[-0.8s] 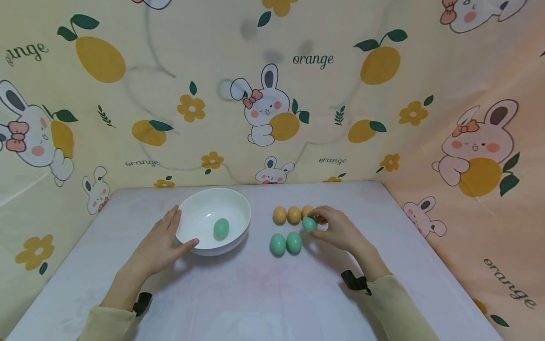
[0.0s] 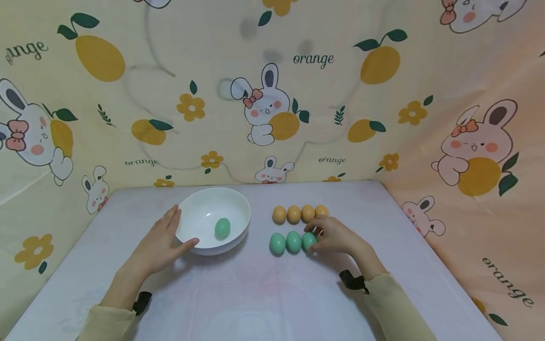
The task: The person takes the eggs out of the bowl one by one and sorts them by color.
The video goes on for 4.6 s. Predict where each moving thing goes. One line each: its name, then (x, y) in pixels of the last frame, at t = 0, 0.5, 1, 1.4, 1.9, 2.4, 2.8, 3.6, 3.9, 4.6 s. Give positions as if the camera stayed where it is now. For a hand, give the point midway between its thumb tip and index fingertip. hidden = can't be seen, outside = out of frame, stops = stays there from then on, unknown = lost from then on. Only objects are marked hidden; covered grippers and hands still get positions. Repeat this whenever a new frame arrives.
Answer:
right hand: (312, 242) (311, 243) (312, 243) (310, 240) (300, 222) (273, 211) (251, 211) (226, 219) (225, 223) (225, 229)

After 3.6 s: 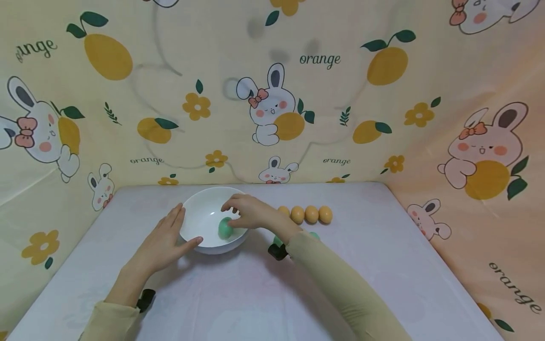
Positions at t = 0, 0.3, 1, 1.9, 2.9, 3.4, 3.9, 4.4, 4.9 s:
green egg: (226, 227) (226, 227) (225, 229) (224, 228) (223, 217) (228, 208) (254, 201) (287, 199) (313, 209)
right hand: (230, 218) (229, 222) (228, 228) (226, 227) (226, 218) (231, 210) (257, 203) (289, 201) (315, 211)

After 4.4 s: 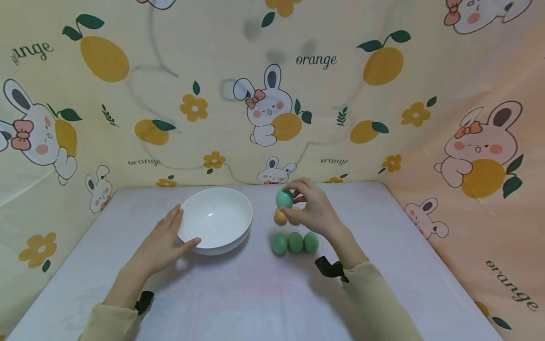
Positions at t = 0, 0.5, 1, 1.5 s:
green egg: (284, 199) (311, 209) (327, 230) (328, 243)
right hand: (287, 201) (312, 211) (329, 229) (330, 240)

